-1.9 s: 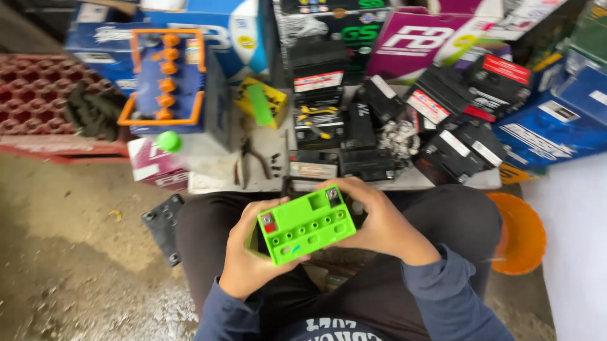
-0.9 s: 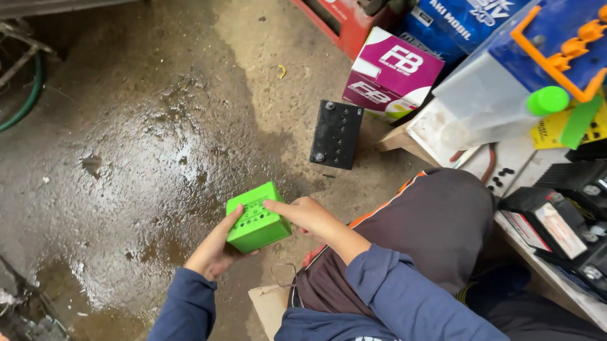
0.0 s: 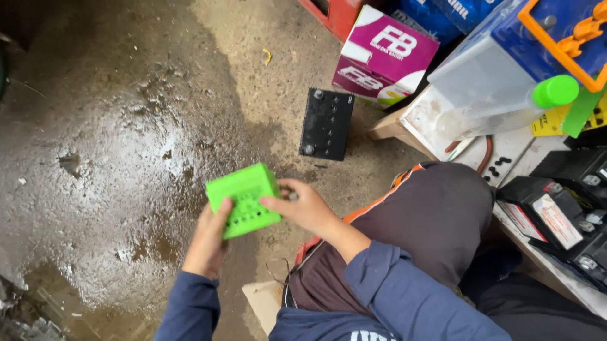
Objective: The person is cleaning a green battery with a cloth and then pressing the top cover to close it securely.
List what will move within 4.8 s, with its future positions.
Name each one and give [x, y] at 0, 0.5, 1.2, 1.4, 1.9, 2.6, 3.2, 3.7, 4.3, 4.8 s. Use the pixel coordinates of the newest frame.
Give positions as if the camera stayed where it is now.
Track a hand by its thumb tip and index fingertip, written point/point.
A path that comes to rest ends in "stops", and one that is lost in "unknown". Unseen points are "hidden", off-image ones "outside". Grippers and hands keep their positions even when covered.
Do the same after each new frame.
green battery: [244, 200] [242, 195] [225, 190] [238, 203] [267, 212] [281, 204] [268, 201] [240, 214] [264, 179] [261, 183]
left hand: [234, 193]/[235, 189] [233, 184]/[237, 193] [198, 187]/[220, 200] [216, 197]/[232, 209] [241, 208]/[263, 212] [263, 203]/[275, 198] [247, 201]/[260, 196] [221, 201]/[239, 215] [96, 162]/[143, 139] [86, 162]/[130, 122]
right hand: [255, 201]/[271, 188] [262, 190]/[271, 193] [287, 158]/[291, 161] [293, 153]/[299, 152] [321, 133]/[318, 130] [362, 120]/[353, 117] [307, 133]/[309, 129] [277, 207]/[237, 195] [272, 208]/[280, 159] [270, 212]/[278, 166]

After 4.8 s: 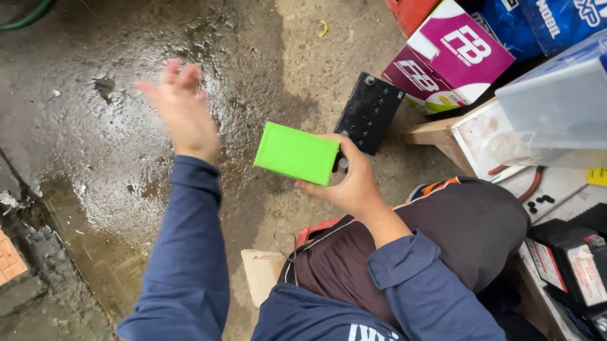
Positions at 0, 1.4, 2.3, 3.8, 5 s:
green battery: [297, 153] [306, 152] [295, 167] [282, 161] [290, 185]
clear plastic syringe: [342, 164] [350, 162] [342, 172] [383, 140] [365, 139]
left hand: [132, 88]/[179, 58] [166, 88]/[206, 50] [218, 105]/[257, 76] [251, 148]/[260, 132] [260, 175]/[269, 154]
right hand: [298, 185]/[318, 140] [305, 183]/[329, 140] [297, 196]/[315, 146] [411, 126]/[387, 103] [406, 124]/[376, 114]

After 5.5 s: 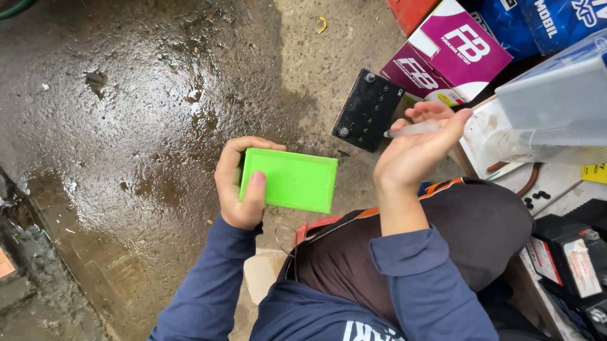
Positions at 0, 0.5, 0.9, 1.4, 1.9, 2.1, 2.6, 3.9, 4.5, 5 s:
green battery: [289, 180] [304, 185] [303, 183] [319, 183] [319, 187] [318, 185] [300, 186] [317, 182] [273, 144] [250, 136]
clear plastic syringe: [414, 129] [366, 141] [383, 137] [365, 138] [396, 139] [373, 143] [400, 140] [390, 155] [402, 160] [403, 156]
left hand: [259, 172]/[266, 149] [278, 175]/[282, 151] [278, 176]/[282, 152] [295, 176]/[299, 150] [297, 181]/[300, 154] [295, 180]/[298, 151] [272, 179]/[277, 153] [293, 178]/[294, 149] [227, 133]/[238, 114] [187, 126]/[208, 115]
right hand: [468, 116]/[430, 108] [405, 124]/[366, 121] [428, 121]/[387, 118] [414, 123]/[363, 115] [451, 132]/[401, 114] [427, 135]/[375, 114] [465, 138]/[414, 118] [439, 141]/[392, 131] [442, 143]/[404, 139] [396, 149]/[409, 132]

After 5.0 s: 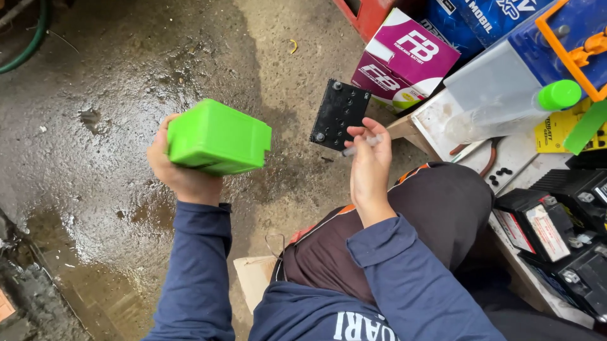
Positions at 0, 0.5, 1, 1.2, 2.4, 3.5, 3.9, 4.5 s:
green battery: [218, 138] [204, 149] [254, 162] [289, 168] outside outside outside outside
clear plastic syringe: [363, 145] [366, 144] [445, 188] [567, 235] hidden hidden hidden hidden
left hand: [159, 132]/[179, 122] [148, 146]/[176, 132] [209, 144]/[240, 139] [245, 153]/[284, 137] outside outside/[605, 308] outside/[574, 298] outside
right hand: [356, 139]/[364, 122] [371, 131]/[375, 119] [453, 182]/[474, 163] [586, 249]/outside [586, 298]/[606, 311] [598, 329]/outside outside outside

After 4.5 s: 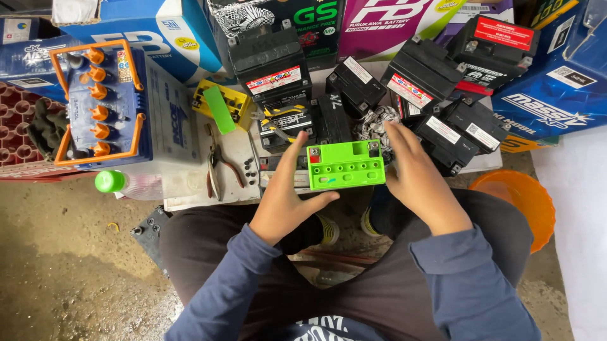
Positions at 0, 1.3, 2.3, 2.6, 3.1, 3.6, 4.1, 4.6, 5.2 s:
green battery: [345, 165] [363, 156] [331, 165] [321, 168] [323, 168] [347, 164] [345, 165] [350, 167] [350, 167]
white checkered cloth: [377, 125] [344, 166] [350, 172] [358, 166] [358, 166] [467, 120] [364, 113] [367, 119] [367, 119]
left hand: [336, 196]/[301, 130] [332, 195]/[315, 144] [325, 196]/[315, 146] [331, 196]/[316, 146] [332, 196]/[314, 145] [337, 194]/[314, 146] [338, 196]/[312, 146] [249, 195]/[237, 171] [253, 190]/[248, 183]
right hand: [389, 174]/[385, 120] [309, 196]/[299, 175] [319, 190]/[316, 174] [351, 186]/[352, 171] [365, 187]/[361, 171] [498, 131]/[529, 109] [383, 132]/[381, 117] [402, 138]/[390, 110] [409, 119]/[407, 92]

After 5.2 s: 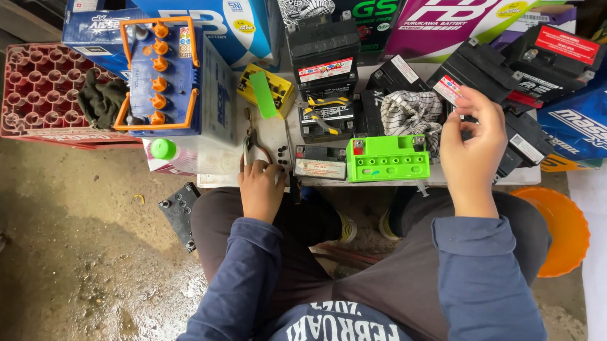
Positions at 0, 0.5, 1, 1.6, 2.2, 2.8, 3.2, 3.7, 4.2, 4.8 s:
small black rubber cap: [283, 170] [279, 171] [346, 168] [364, 161] stops
left hand: [282, 175]/[279, 167] [283, 174]/[278, 171] [348, 176]/[348, 165] [362, 168]/[367, 160] [362, 170]/[364, 159] [364, 171]/[366, 165] [367, 173]/[370, 166] [346, 173]/[356, 159] [284, 173]/[286, 162] [284, 160]/[285, 155]
right hand: [458, 117]/[461, 89] [453, 120]/[458, 98] [448, 119]/[454, 96] [441, 119]/[447, 94] [442, 120]/[450, 95] [441, 119]/[448, 95] [440, 120]/[447, 97] [439, 120]/[446, 95] [446, 115]/[458, 89] [446, 119]/[461, 89]

